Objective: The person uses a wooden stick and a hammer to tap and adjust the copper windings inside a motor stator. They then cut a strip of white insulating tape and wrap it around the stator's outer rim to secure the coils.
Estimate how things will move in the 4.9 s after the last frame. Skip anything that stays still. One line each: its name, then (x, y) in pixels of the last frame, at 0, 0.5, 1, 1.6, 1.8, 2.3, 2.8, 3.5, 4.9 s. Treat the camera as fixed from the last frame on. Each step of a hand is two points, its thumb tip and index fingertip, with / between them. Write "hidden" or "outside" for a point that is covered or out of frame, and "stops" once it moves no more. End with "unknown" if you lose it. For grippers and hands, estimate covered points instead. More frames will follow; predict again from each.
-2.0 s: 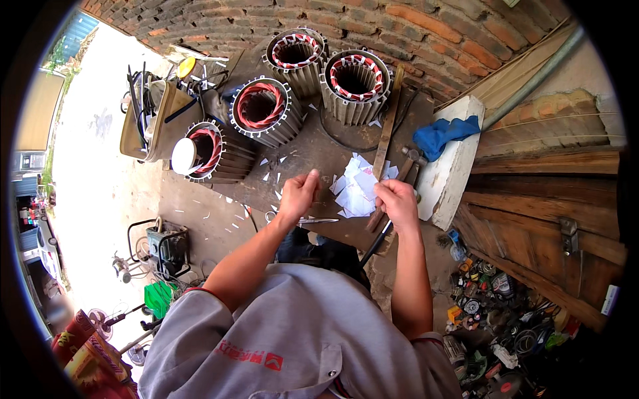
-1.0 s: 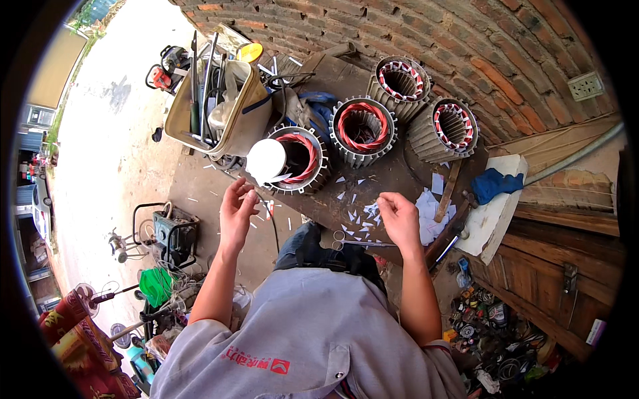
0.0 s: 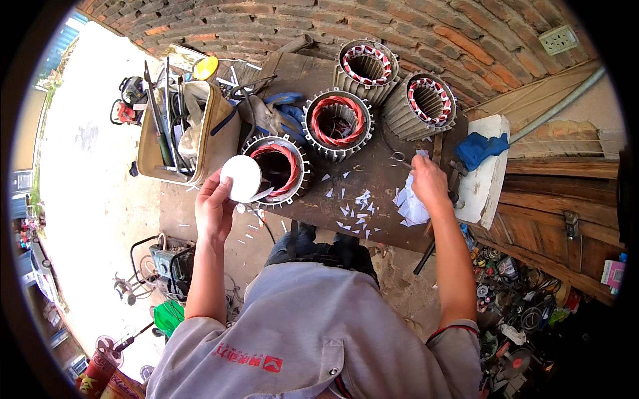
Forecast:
white tape roll: (241, 179) (314, 230) (361, 199) (341, 201) (315, 179) (315, 208) (391, 220) (420, 239) hidden
motor stator with red windings: (276, 170) (276, 170) (276, 170) (276, 170) (277, 170) (295, 200) (362, 208) stops
long metal scissors: (407, 163) (421, 160) stops
short white tape scrap: (263, 194) (263, 194) (249, 177) (247, 191) hidden hidden hidden hidden hidden
left hand: (224, 178)/(228, 167) (298, 227)/(299, 206) (238, 187)/(235, 176) (231, 177)/(236, 165) (243, 162)/(250, 146) (266, 203)/(269, 170) (339, 216)/(338, 180) (382, 211)/(385, 204) (326, 182)/(331, 187)
right hand: (413, 174)/(416, 168) (336, 228)/(327, 197) (369, 198)/(358, 187) (349, 206)/(339, 166) (315, 181)/(320, 146) (309, 213)/(334, 178) (387, 223)/(399, 194) (413, 255)/(403, 223) (310, 237)/(312, 232)

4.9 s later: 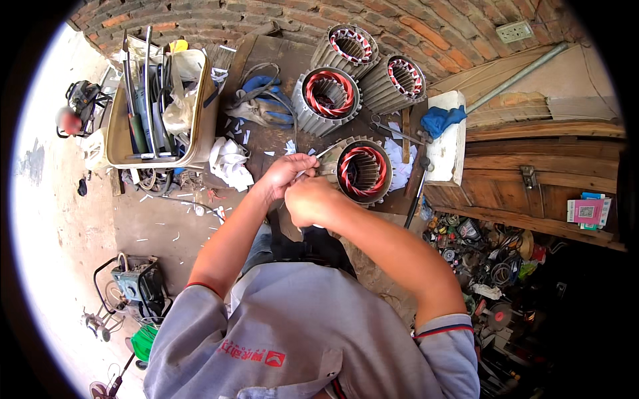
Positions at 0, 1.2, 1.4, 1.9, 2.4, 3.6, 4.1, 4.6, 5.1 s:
white tape roll: hidden hidden hidden (245, 233) (230, 225) (303, 271) (300, 281) (295, 237) (274, 240)
long metal scissors: (395, 131) (395, 131) (395, 131) (395, 131) (395, 131) (394, 122) (435, 133) (377, 250) (344, 243)
left hand: (312, 159)/(316, 163) (306, 161)/(310, 164) (306, 161)/(311, 164) (295, 171)/(300, 177) (229, 231)/(246, 192) (289, 265)/(290, 253) (300, 276)/(280, 239) (303, 248)/(300, 210) (288, 249)/(287, 206)
right hand: (306, 214)/(306, 210) (382, 205)/(392, 201) (352, 232)/(362, 229) (243, 230)/(257, 233) (227, 213)/(231, 214) (407, 124)/(409, 125) (421, 128)/(417, 127) (362, 285)/(346, 277) (373, 284)/(359, 281)

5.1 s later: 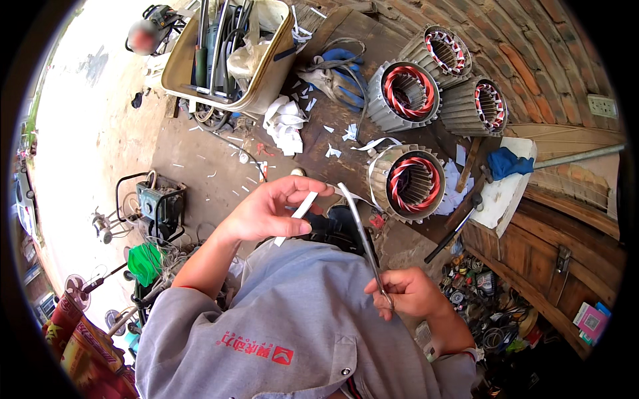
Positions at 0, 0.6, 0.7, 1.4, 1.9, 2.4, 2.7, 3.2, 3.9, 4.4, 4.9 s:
white tape roll: (296, 218) (285, 227) (286, 228) (292, 238) (293, 215) (326, 129) (337, 130) (337, 136) stops
long metal scissors: (366, 247) (354, 259) (354, 260) (339, 265) (400, 250) (471, 202) (451, 150) (446, 143) stops
long white tape strip: hidden hidden hidden hidden (376, 149) (376, 149) (376, 149) (409, 197) (469, 317) (446, 327) (412, 326)
left hand: (308, 232)/(324, 188) (300, 240)/(315, 196) (301, 240)/(317, 196) (310, 252)/(330, 214) (310, 226)/(318, 191) (338, 147)/(345, 120) (335, 164)/(340, 139) (349, 221)/(345, 210) (419, 258)/(428, 264) (303, 201)/(320, 217) (277, 217)/(262, 215)
right hand: (376, 299)/(364, 291) (376, 301)/(364, 293) (376, 300)/(363, 292) (361, 304)/(349, 295) (388, 310)/(380, 286) (448, 224)/(451, 218) (452, 173)/(451, 173) (402, 197)/(396, 201) (474, 319)/(458, 320) (495, 336)/(491, 339) (472, 339)/(469, 336)

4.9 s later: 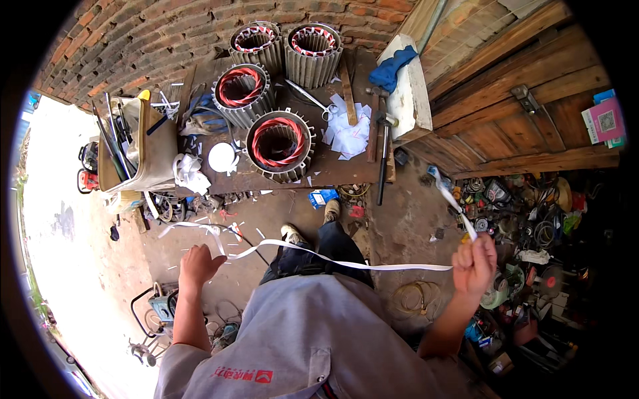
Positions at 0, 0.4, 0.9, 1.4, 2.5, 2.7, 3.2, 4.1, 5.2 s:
long white tape strip: (344, 263) (307, 235) (300, 201) (307, 205) (310, 199) (299, 207) (265, 220) (268, 221) (278, 211)
thin copper wire: hidden hidden hidden hidden (334, 204) (326, 210) (324, 192) (327, 226) (328, 214)
left hand: (217, 244)/(210, 250) (281, 202)/(299, 205) (296, 213)/(313, 224) (304, 215)/(318, 220) (320, 199)/(324, 208) (316, 205)/(317, 216) (296, 220)/(279, 209) (316, 234)/(321, 235) (321, 223)/(324, 224)
right hand: (479, 241)/(471, 240) (319, 250)/(320, 252) (369, 119)/(367, 118) (364, 123)/(360, 123) (348, 201)/(347, 199) (335, 210)/(336, 208) (342, 198)/(350, 201) (336, 217)/(333, 215) (333, 205)/(334, 199)

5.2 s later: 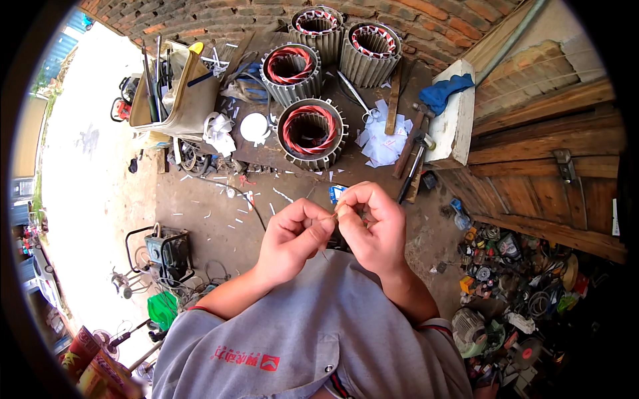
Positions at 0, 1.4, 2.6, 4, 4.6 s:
long white tape strip: (284, 197) (329, 218) (314, 199) (292, 195) (337, 215)
thin copper wire: (334, 214) (322, 208) (332, 211) stops
left hand: (324, 221)/(327, 223) (311, 209)/(316, 203) (326, 220)/(330, 214) (335, 223)/(336, 222) (325, 223)/(330, 224)
right hand: (342, 208)/(345, 202) (344, 210)/(341, 210) (345, 210)/(338, 212) (352, 206)/(344, 202) (352, 215)/(349, 206)

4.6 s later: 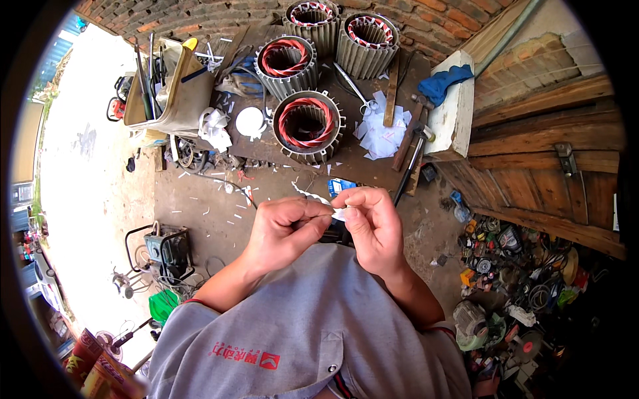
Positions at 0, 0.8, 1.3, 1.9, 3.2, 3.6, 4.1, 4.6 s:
long white tape strip: (334, 210) (328, 198) (344, 217) (357, 194) (386, 133) (363, 143) (341, 121) (346, 129)
thin copper wire: (332, 210) (331, 218) (334, 218) hidden (402, 191) (352, 185) (310, 170) (325, 179)
left hand: (323, 219)/(328, 219) (331, 227)/(328, 228) (331, 223)/(335, 219) (205, 173)/(207, 169) (390, 210)/(401, 194) (325, 183)/(329, 174) (285, 157)/(290, 155) (296, 175)/(299, 180)
right hand: (351, 211)/(347, 201) (345, 217)/(347, 213) (359, 206)/(352, 205) (466, 222)/(465, 218) (397, 200)/(391, 154) (371, 192)/(375, 194) (325, 176)/(329, 167) (345, 173)/(349, 172)

